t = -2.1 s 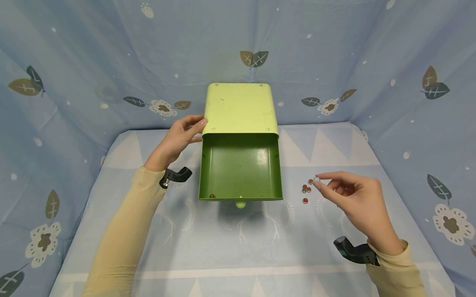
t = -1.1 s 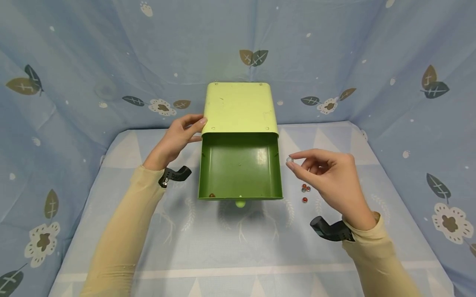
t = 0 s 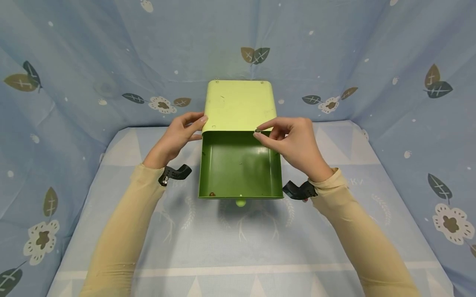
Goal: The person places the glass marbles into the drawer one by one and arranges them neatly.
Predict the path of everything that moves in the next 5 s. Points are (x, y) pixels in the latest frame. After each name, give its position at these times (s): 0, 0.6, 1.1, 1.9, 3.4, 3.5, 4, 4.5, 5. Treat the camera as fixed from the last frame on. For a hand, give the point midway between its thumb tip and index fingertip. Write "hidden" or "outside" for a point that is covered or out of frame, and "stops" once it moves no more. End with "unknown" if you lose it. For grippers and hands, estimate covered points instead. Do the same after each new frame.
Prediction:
clear blue-green glass marble: (257, 131) (246, 132) (240, 136) (231, 142) (227, 151) (227, 151) (228, 194) stops
right hand: (254, 134) (243, 135) (238, 138) (229, 144) (225, 153) (225, 153) (225, 151) (229, 148) (235, 146)

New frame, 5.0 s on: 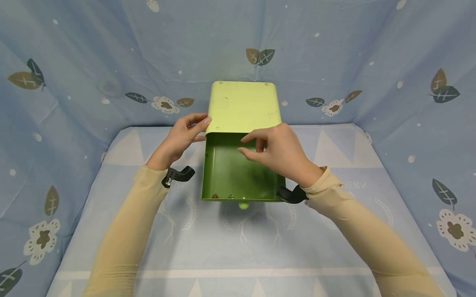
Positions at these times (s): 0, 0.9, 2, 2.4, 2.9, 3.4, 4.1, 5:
right hand: (239, 148) (267, 143) (305, 169) (309, 180) (313, 191) (310, 196) (307, 200) (306, 201)

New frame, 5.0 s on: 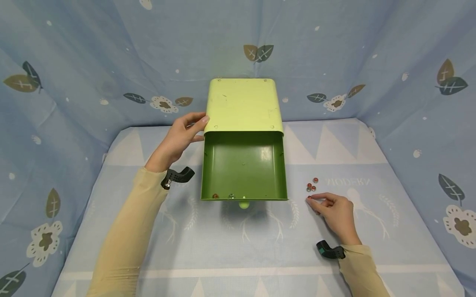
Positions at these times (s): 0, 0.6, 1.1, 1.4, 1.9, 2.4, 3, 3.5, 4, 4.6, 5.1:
red glass marble: (309, 198) (310, 198) (311, 197) (311, 194) (312, 191) (310, 194) (299, 191) (284, 184) (268, 171) (258, 154) (250, 142)
right hand: (308, 200) (308, 200) (309, 199) (309, 197) (308, 194) (306, 197) (296, 194) (280, 190) (265, 175) (254, 158) (246, 145)

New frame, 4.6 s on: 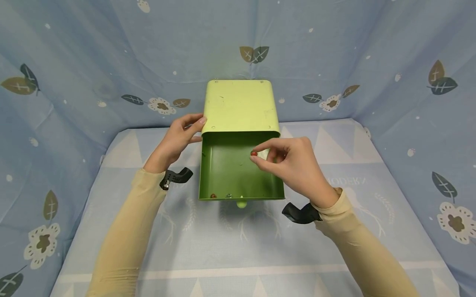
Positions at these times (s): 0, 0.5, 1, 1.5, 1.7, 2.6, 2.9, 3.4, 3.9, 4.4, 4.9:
red glass marble: (254, 153) (246, 141) (239, 137) (234, 141) (233, 142) (230, 148) (230, 149) (230, 150) (230, 150) (224, 196) (224, 196)
right hand: (250, 157) (242, 144) (235, 139) (231, 142) (230, 144) (227, 150) (228, 151) (228, 152) (228, 151) (227, 147) (231, 143)

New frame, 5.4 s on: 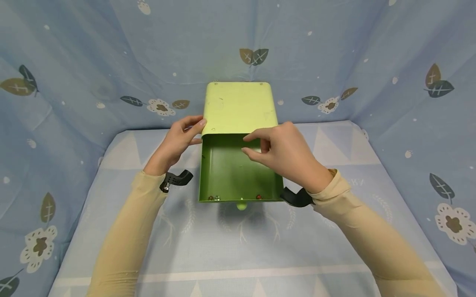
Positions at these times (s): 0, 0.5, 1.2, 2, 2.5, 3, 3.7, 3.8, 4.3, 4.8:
right hand: (243, 148) (257, 146) (285, 151) (306, 162) (313, 172) (311, 183) (309, 189) stops

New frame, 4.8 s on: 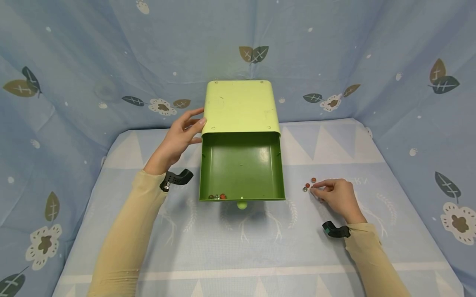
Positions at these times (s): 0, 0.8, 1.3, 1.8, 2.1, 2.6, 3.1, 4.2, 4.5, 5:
clear amber glass marble: (312, 188) (310, 184) (307, 183) (307, 180) (303, 175) (289, 164) (278, 153) (254, 137) (247, 134) (238, 138)
right hand: (311, 189) (308, 187) (304, 187) (305, 183) (300, 179) (287, 168) (276, 157) (252, 140) (244, 138) (236, 141)

